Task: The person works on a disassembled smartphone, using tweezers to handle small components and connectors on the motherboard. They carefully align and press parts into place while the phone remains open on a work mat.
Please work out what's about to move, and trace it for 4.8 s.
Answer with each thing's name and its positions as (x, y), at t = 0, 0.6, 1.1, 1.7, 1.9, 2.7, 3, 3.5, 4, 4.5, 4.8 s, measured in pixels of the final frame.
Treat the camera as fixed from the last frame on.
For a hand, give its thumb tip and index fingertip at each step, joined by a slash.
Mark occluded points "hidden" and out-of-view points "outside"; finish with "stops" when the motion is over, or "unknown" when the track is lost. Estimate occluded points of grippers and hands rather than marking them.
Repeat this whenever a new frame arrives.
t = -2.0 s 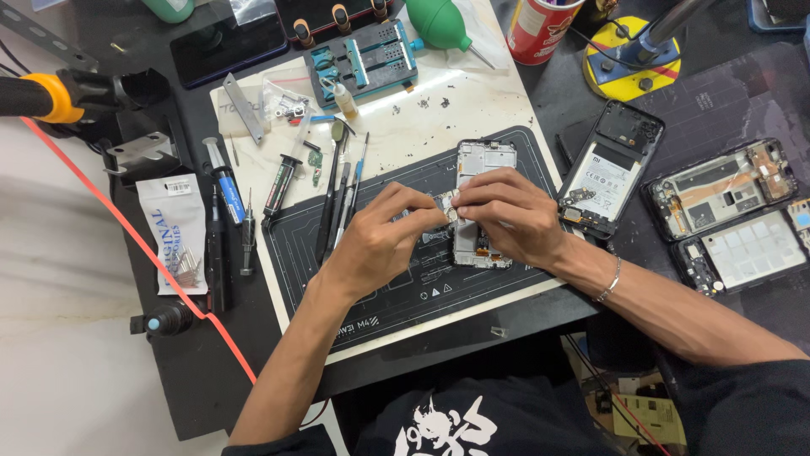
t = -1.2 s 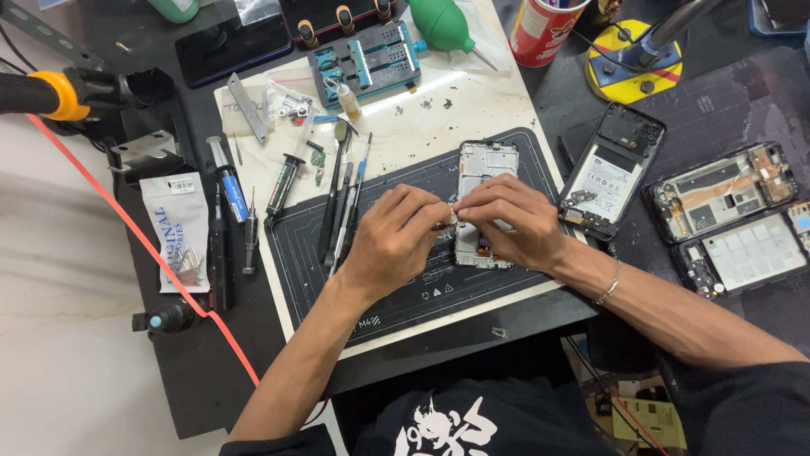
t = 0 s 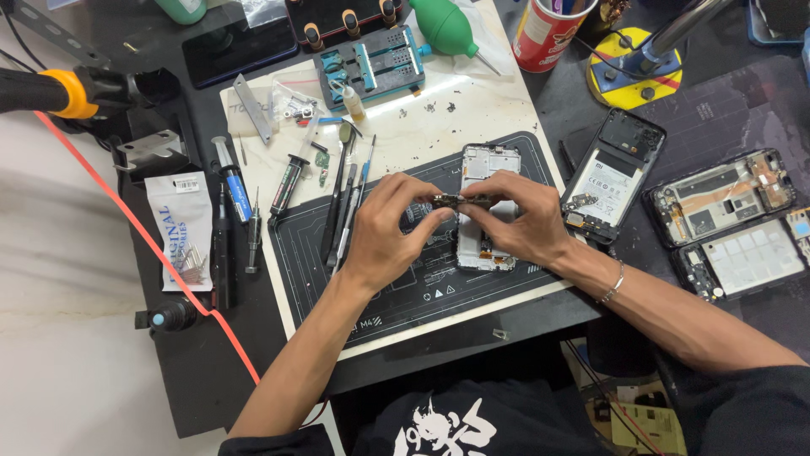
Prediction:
phone motherboard: (458, 201) (456, 196) (455, 188) (451, 183) (455, 180) (441, 174) (439, 176) (443, 185) (444, 186) (441, 192) (440, 193)
silver phone frame: (487, 209) (487, 209) (487, 209) (487, 209) (487, 209) (494, 206) (489, 209) (446, 244) stops
left hand: (447, 214)/(435, 196) (448, 225)/(436, 180) (442, 214)/(435, 168) (434, 204)/(432, 155) (435, 203)/(433, 154) (425, 200)/(418, 155) (424, 201)/(418, 156) (424, 207)/(419, 161) (414, 200)/(420, 166) (414, 195)/(421, 175) (414, 196)/(421, 176)
right hand: (465, 211)/(466, 193) (466, 205)/(462, 179) (468, 205)/(462, 165) (464, 209)/(465, 154) (466, 209)/(469, 158) (535, 207)/(522, 137) (520, 206)/(502, 139) (474, 229)/(468, 169) (465, 205)/(458, 159) (463, 206)/(455, 169) (462, 209)/(453, 171)

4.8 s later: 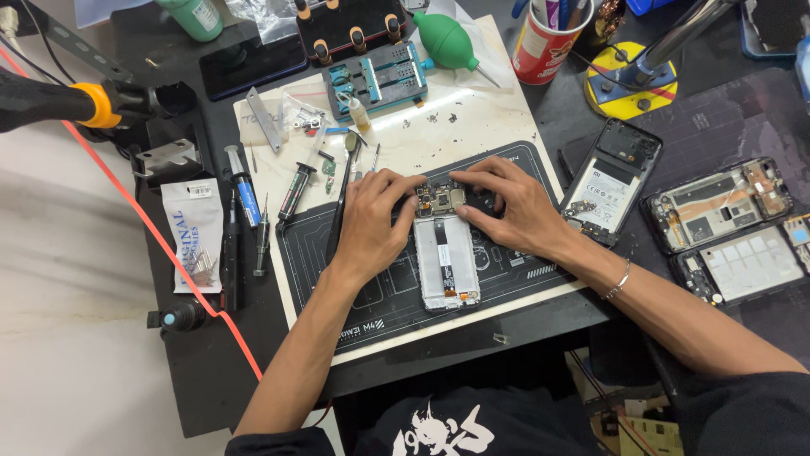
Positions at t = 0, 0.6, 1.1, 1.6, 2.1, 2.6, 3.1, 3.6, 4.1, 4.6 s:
left hand: (414, 201)/(421, 183) (415, 201)/(421, 185) (415, 201)/(418, 188) (412, 199)/(417, 189) (406, 202)/(413, 198) (407, 208)/(419, 209) (431, 230)/(433, 216) (435, 232)/(429, 213) (413, 215)/(411, 204) (420, 219)/(413, 209)
right hand: (460, 215)/(451, 178) (461, 216)/(451, 181) (471, 207)/(456, 181) (471, 208)/(457, 182) (465, 219)/(456, 186) (466, 218)/(464, 206) (461, 232)/(457, 212) (463, 234)/(457, 216) (467, 234)/(462, 206) (470, 215)/(474, 178)

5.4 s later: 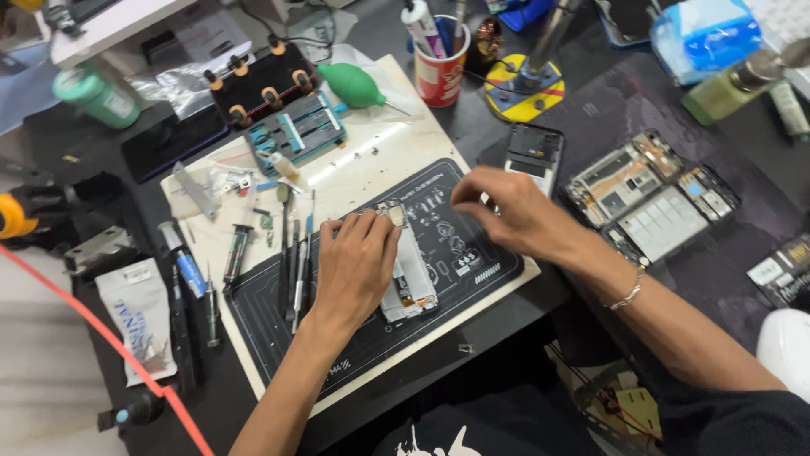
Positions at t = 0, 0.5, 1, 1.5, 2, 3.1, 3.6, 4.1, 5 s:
phone motherboard: (390, 214) (371, 218) stops
small charging sub-board: (508, 205) (510, 204) (508, 206) (510, 205) (472, 213) (396, 303) (402, 305) stops
left hand: (398, 232)/(392, 233) (469, 222)/(466, 209) (493, 218)/(490, 207) (493, 212)/(491, 204) (454, 218)/(451, 209) (386, 313)/(386, 304) (390, 318)/(388, 308) (392, 323)/(385, 314) (396, 327)/(387, 313)
right hand: (458, 212)/(458, 201) (521, 207)/(513, 191) (521, 209)/(525, 199) (522, 210)/(525, 199) (487, 217)/(481, 205) (422, 309)/(406, 294) (430, 312)/(419, 301) stops

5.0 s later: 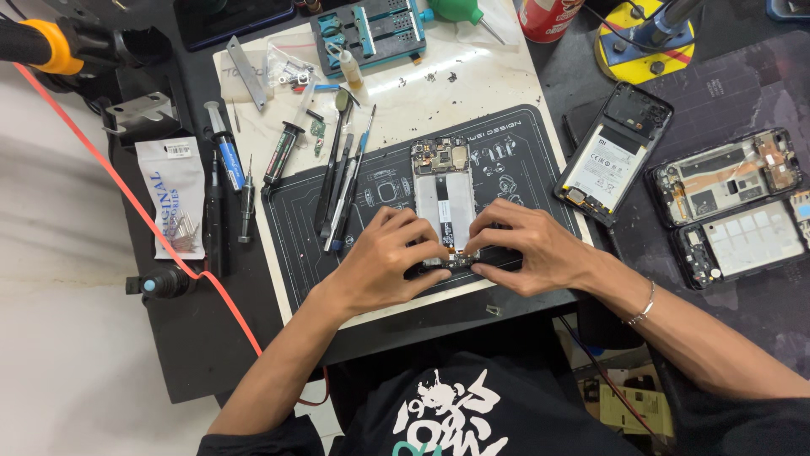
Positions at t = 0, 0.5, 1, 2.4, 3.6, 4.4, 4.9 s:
silver phone frame: (444, 204) (444, 204) (443, 206) (444, 196) (448, 172) (450, 168) (451, 161)
small charging sub-board: (458, 261) (459, 261) (459, 263) (457, 254) (458, 229) stops
left hand: (446, 277)/(440, 260) (450, 274)/(441, 261) (446, 279)/(439, 265) (443, 267)/(437, 256) (439, 238)/(434, 225) (445, 238)/(439, 226) (443, 239)/(441, 232)
right hand: (481, 273)/(472, 255) (479, 272)/(473, 256) (479, 276)/(478, 255) (474, 266)/(469, 243) (479, 243)/(473, 230) stops

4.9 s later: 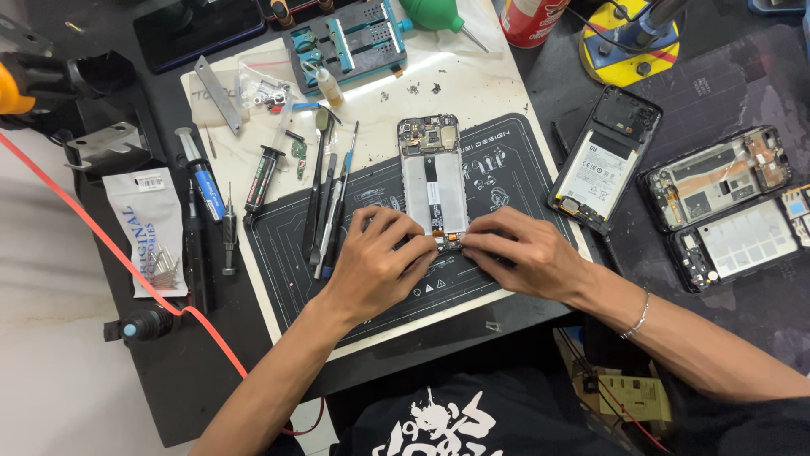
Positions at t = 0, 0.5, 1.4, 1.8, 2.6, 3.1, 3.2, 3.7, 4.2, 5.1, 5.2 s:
left hand: (432, 255)/(429, 249) (431, 256)/(432, 246) (419, 252)/(438, 232) (422, 252)/(447, 231) stops

